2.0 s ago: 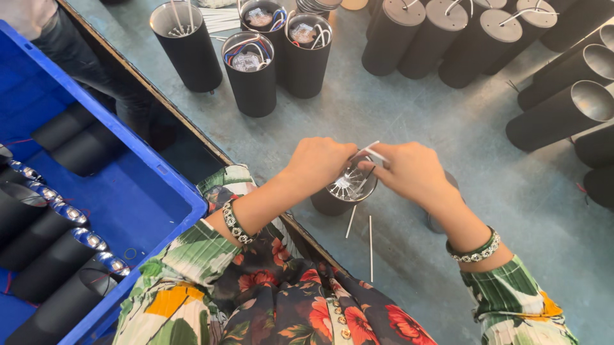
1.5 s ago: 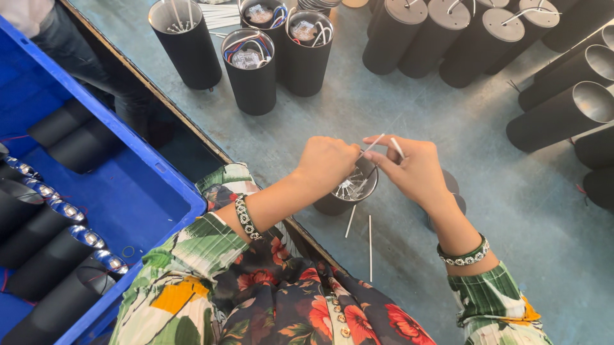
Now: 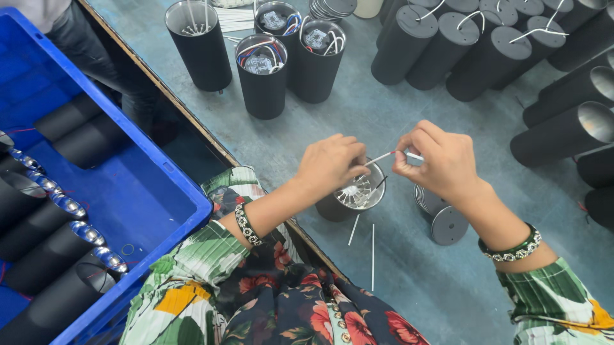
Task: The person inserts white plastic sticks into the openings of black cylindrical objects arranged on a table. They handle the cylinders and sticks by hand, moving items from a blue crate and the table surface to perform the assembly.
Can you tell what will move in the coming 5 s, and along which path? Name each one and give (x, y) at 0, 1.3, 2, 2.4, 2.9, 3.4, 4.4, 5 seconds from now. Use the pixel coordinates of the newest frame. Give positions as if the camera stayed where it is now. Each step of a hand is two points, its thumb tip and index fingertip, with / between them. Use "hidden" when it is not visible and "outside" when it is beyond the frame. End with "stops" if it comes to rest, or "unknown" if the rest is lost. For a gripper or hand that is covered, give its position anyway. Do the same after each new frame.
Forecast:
black cylindrical lamp housing: (349, 194) (205, 85) (187, 33) stops
black cylindrical lamp housing: (58, 307) (58, 307) (58, 307) (57, 309) (62, 233) (309, 140) (320, 150) (320, 150)
white plastic stick: (380, 157) (177, 43) hidden hidden hidden hidden hidden hidden
white plastic stick: (414, 156) (457, 190) (404, 184) (392, 183) (398, 186) (419, 174) (422, 154) (421, 157)
left hand: (368, 173)/(359, 163) (217, 103)/(209, 88) (98, 133)/(64, 109) (98, 287)/(101, 244) (60, 256)/(65, 232) (290, 161)/(290, 148) (351, 179)/(357, 175) (348, 175)/(353, 171)
right hand: (398, 150)/(405, 149) (448, 160)/(440, 164) (407, 165)/(393, 165) (388, 171)/(380, 174) (396, 166)/(388, 170) (426, 167)/(418, 170) (410, 159)/(401, 158) (402, 162)/(396, 161)

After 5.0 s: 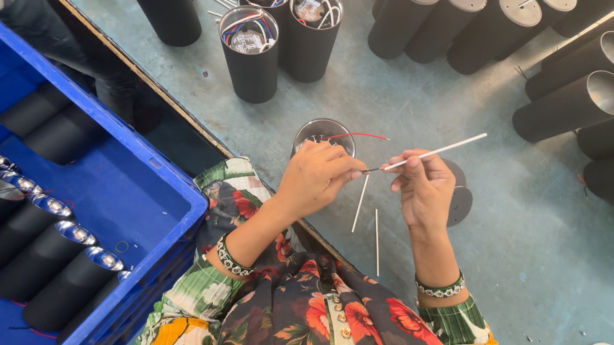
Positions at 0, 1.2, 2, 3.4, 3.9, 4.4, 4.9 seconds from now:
black cylindrical lamp housing: (323, 149) (325, 155) (321, 162) (325, 166) (324, 167) (323, 165) (319, 161)
white plastic stick: (435, 151) (412, 143) (344, 147) hidden hidden hidden (339, 157)
white plastic stick: (360, 203) (360, 203) (360, 203) (444, 138) (438, 140) (423, 140) (369, 103)
left hand: (358, 175)/(364, 171) (335, 171)/(341, 153) (336, 153)/(337, 147) (360, 145)/(358, 139) (360, 145)/(357, 140) (359, 144)/(358, 136) (328, 131)/(327, 121)
right hand: (414, 157)/(407, 155) (369, 149)/(374, 143) (327, 169)/(332, 155) (430, 139)/(431, 134) (422, 139)/(424, 136) (392, 136)/(397, 132) (343, 114)/(349, 109)

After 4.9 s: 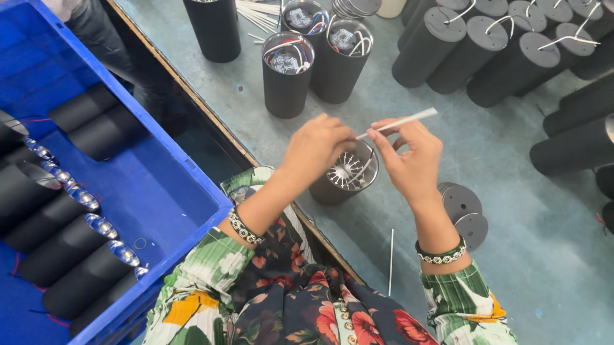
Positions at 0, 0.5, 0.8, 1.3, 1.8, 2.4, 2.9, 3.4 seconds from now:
black cylindrical lamp housing: (213, 27) (213, 27) (213, 27) (213, 27) (213, 27) outside (194, 9) hidden
black cylindrical lamp housing: (342, 173) (345, 174) (342, 175) (345, 169) (234, 82) (201, 12) (216, 28) (216, 28)
white plastic stick: (362, 170) (362, 170) (362, 170) (367, 164) (239, 54) hidden hidden hidden
white plastic stick: (396, 124) (363, 138) (361, 135) (357, 133) (201, 28) hidden hidden hidden
left hand: (354, 146)/(354, 137) (353, 142)/(359, 124) (357, 143)/(354, 136) (329, 204)/(339, 176) (237, 98)/(236, 79) (198, 27)/outside (107, 256)/(64, 227) (128, 250)/(130, 235)
right hand: (371, 132)/(377, 127) (355, 150)/(360, 142) (354, 155)/(364, 135) (404, 181)/(408, 173) (405, 197)/(408, 189) (403, 218)/(408, 209) unknown

